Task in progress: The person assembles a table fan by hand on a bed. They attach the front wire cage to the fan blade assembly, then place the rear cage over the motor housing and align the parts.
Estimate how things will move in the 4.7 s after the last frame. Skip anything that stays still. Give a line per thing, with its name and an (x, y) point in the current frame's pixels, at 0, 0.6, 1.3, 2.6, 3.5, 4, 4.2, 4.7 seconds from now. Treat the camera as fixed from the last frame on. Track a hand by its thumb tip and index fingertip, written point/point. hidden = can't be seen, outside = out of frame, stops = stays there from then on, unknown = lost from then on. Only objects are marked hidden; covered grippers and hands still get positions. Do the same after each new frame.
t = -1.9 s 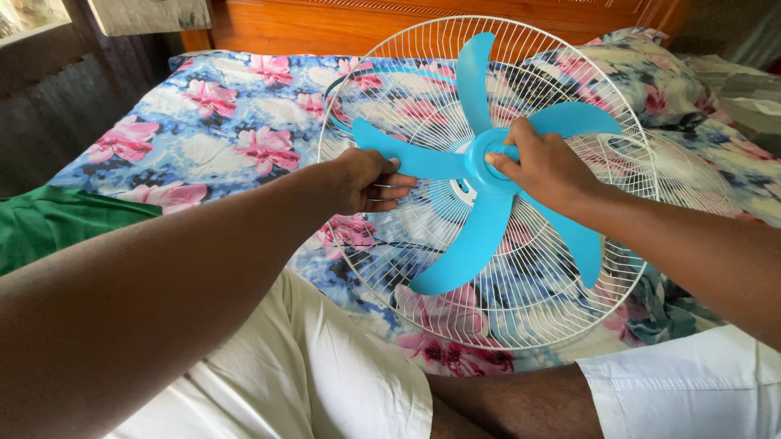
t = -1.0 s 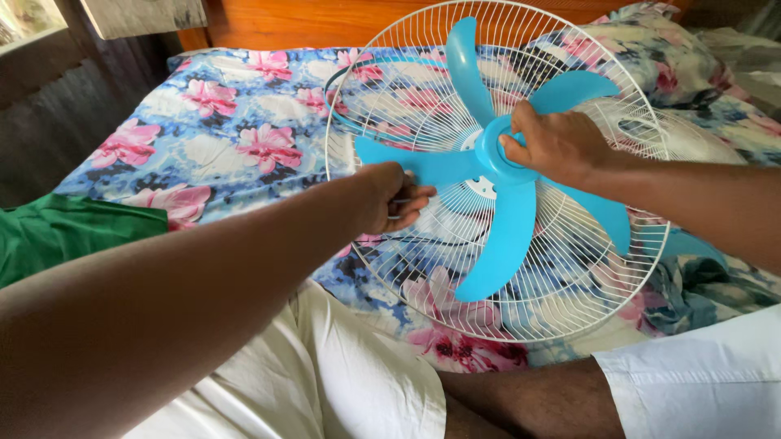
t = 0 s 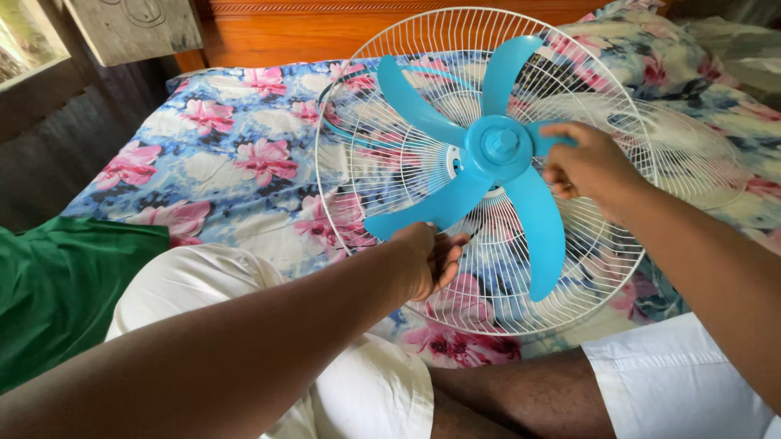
blue five-blade fan propeller: (498, 149) (498, 151) (501, 151) (501, 149) (494, 148) (496, 154) (487, 141) (437, 140)
white wire rear fan cage: (476, 166) (476, 166) (476, 166) (476, 166) (472, 163) (476, 170) (469, 158) (427, 159)
blue blade cap knob: (502, 144) (502, 144) (502, 144) (512, 183) (657, 171) (650, 185) (650, 176) (611, 170)
left hand: (428, 227)/(449, 236) (427, 227)/(447, 232) (429, 230)/(445, 232) (427, 224)/(444, 227) (352, 77)/(366, 91) (312, 128)/(336, 156) (298, 118)/(320, 142) (279, 132)/(292, 150)
right hand: (551, 155)/(541, 146) (531, 166)/(528, 171) (538, 165)/(534, 170) (504, 190)/(514, 173) (686, 152)/(665, 171) (665, 173)/(635, 184) (667, 164)/(627, 179) (629, 150)/(583, 168)

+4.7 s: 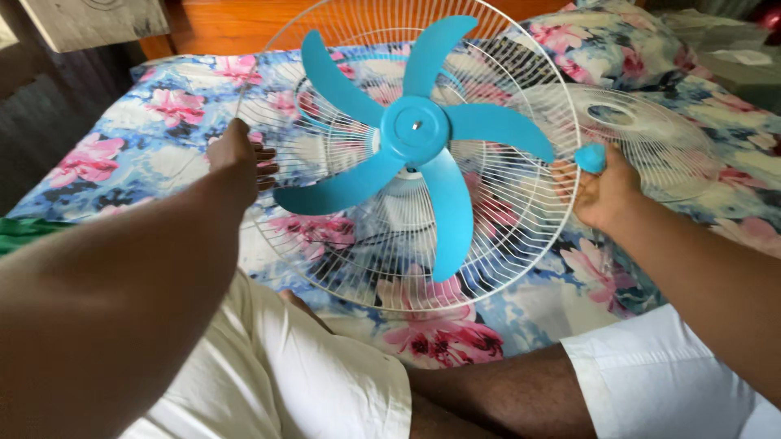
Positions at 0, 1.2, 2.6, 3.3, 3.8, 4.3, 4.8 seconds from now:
blue five-blade fan propeller: (414, 130) (411, 130) (400, 138) stops
blue blade cap knob: (591, 159) (580, 225) (489, 121) (443, 89) (426, 108) (426, 122) (437, 130)
toothbrush: hidden hidden hidden (548, 73) (494, 106) (469, 137) (501, 176)
left hand: (248, 125)/(263, 144) (404, 123)/(365, 110) (458, 116)/(514, 124) (402, 66)/(451, 96) (400, 90)/(447, 115) (392, 87)/(435, 139) (462, 126)/(454, 151)
right hand: (608, 139)/(563, 157) (467, 199)/(459, 185) (588, 232)/(594, 232) (594, 106)/(568, 130) (538, 137)/(532, 154) (515, 166)/(514, 185) (509, 187)/(515, 199)

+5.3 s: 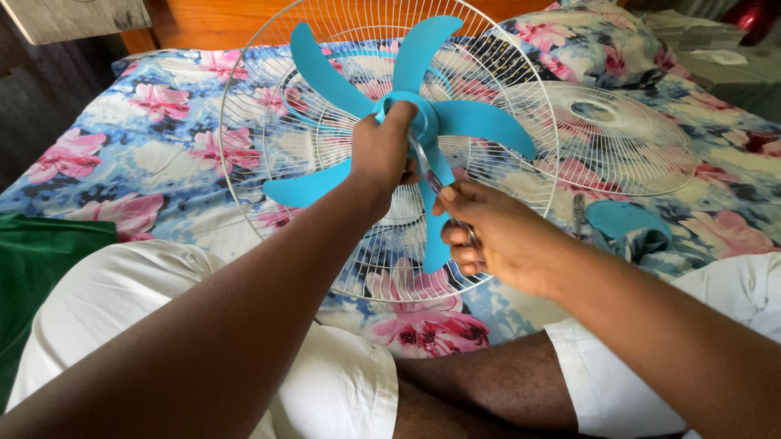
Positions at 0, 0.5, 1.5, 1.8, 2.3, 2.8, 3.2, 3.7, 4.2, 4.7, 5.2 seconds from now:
blue blade cap knob: (409, 118) (376, 115) (395, 127) (403, 137) (410, 126) (416, 115) (416, 113) (425, 128) (575, 148) (590, 208) hidden
toothbrush: (434, 180) (433, 153) (443, 157) (450, 156) (446, 158) (447, 159) (449, 154) (485, 120) (569, 162) (618, 185) hidden
left hand: (412, 103)/(412, 130) (351, 89)/(385, 131) (380, 101)/(397, 139) (403, 113)/(395, 152) (392, 98)/(409, 137) (398, 92)/(414, 116) (396, 91)/(420, 110) (414, 100)/(428, 136) (463, 158)/(466, 166) (377, 104)/(348, 106) (402, 98)/(374, 124)
right hand: (444, 194)/(438, 218) (453, 177)/(441, 198) (453, 175)/(446, 198) (465, 182)/(463, 193) (467, 181)/(458, 200) (461, 171)/(455, 206) (472, 163)/(462, 198) (478, 149)/(474, 174) (591, 135)/(594, 152) (610, 184)/(610, 181) (554, 208)/(559, 208)

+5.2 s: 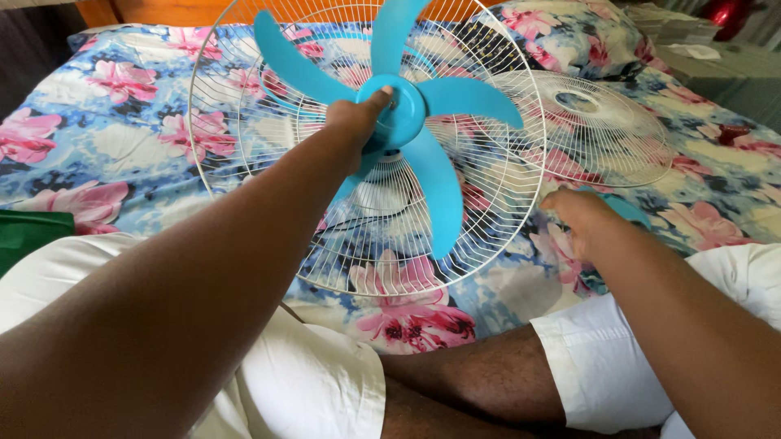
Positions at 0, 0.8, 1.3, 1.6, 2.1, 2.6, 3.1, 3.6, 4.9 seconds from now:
blue five-blade fan propeller: (390, 111) (383, 103) (459, 87) (584, 59) (652, 198) (678, 207) (559, 204) stops
white wire rear fan cage: (372, 133) (372, 133) (372, 133) (372, 133) (372, 133) (372, 133) (352, 131) (333, 122) (330, 108)
blue locking ring nut: hidden hidden hidden (387, 129) (387, 129) (387, 129) (387, 129) (373, 114) (368, 102)
blue fan motor housing: hidden hidden hidden (378, 156) (378, 156) (378, 156) (362, 156) (353, 147) (351, 140)
left hand: (390, 88)/(361, 116) (388, 98)/(363, 125) (431, 69)/(427, 94) (329, 43)/(338, 50) (288, 117)/(293, 114) (121, 55)/(143, 62) (152, 94)/(184, 130) (186, 82)/(196, 114) (181, 75)/(212, 104)
right hand: (544, 202)/(548, 202) (560, 180)/(568, 176) (509, 157)/(491, 156) (598, 142)/(578, 134) (587, 188)/(563, 190) (601, 194)/(587, 189) (502, 170)/(508, 161) (346, 111)/(376, 114) (369, 128)/(362, 90)

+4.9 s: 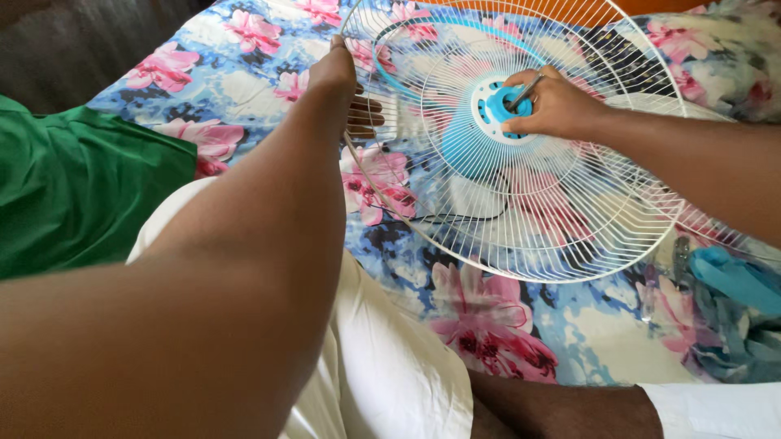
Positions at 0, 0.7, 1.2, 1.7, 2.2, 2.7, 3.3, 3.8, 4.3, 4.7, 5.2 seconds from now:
white wire rear fan cage: (504, 109) (504, 96) (490, 87) (502, 95) (497, 93) (497, 87) (504, 105) (506, 106) (509, 109) (519, 112) (531, 110)
blue locking ring nut: (510, 105) (508, 91) (496, 81) (507, 88) (501, 85) (502, 81) (510, 98) (512, 99) (516, 103) (552, 91) (656, 65)
blue fan motor housing: (480, 140) (481, 132) (475, 127) (481, 132) (478, 131) (480, 126) (489, 137) (492, 138) (499, 140) (504, 144) (515, 144)
left hand: (335, 40)/(349, 74) (313, 26)/(335, 63) (318, 41)/(340, 77) (332, 39)/(349, 76) (329, 44)/(346, 82) (326, 48)/(341, 87) (331, 61)/(349, 99) (334, 65)/(350, 101) (339, 64)/(358, 103) (344, 62)/(360, 100) (348, 74)/(362, 108)
right hand: (509, 134)/(510, 90) (520, 109)/(488, 84) (489, 93)/(520, 78) (530, 90)/(539, 67) (512, 97)/(541, 62) (523, 96)/(543, 56) (499, 113)/(540, 76) (524, 120)/(545, 77) (509, 121)/(551, 86) (529, 115)/(557, 89) (647, 75)/(649, 69)

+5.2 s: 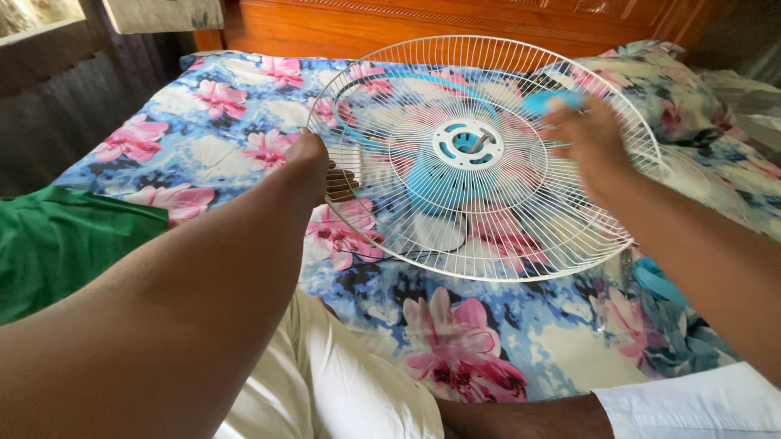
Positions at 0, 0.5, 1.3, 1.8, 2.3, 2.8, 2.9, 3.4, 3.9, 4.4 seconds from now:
white wire rear fan cage: (467, 145) (472, 144) (493, 174) (564, 86) (677, 57) (459, 168) (463, 175) (470, 176) (460, 178) (494, 165)
blue locking ring nut: (553, 104) (635, 282) (519, 287) stops
blue fan motor housing: (445, 179) (453, 178) (468, 228) stops
left hand: (302, 128)/(319, 156) (296, 129)/(315, 157) (311, 120)/(318, 158) (354, 105)/(345, 128) (405, 123)/(406, 142) (303, 116)/(369, 134) (326, 110)/(366, 126) (344, 130)/(359, 136) (337, 146)/(332, 161) (352, 144)/(342, 145)
right hand: (554, 109)/(559, 104) (658, 213)/(627, 225) (694, 277)/(674, 251) (756, 219)/(766, 180) (775, 159)/outside (534, 256)/(540, 211) (517, 273)/(520, 223) (486, 297)/(498, 239) (608, 260)/(617, 281) (592, 283)/(613, 294)

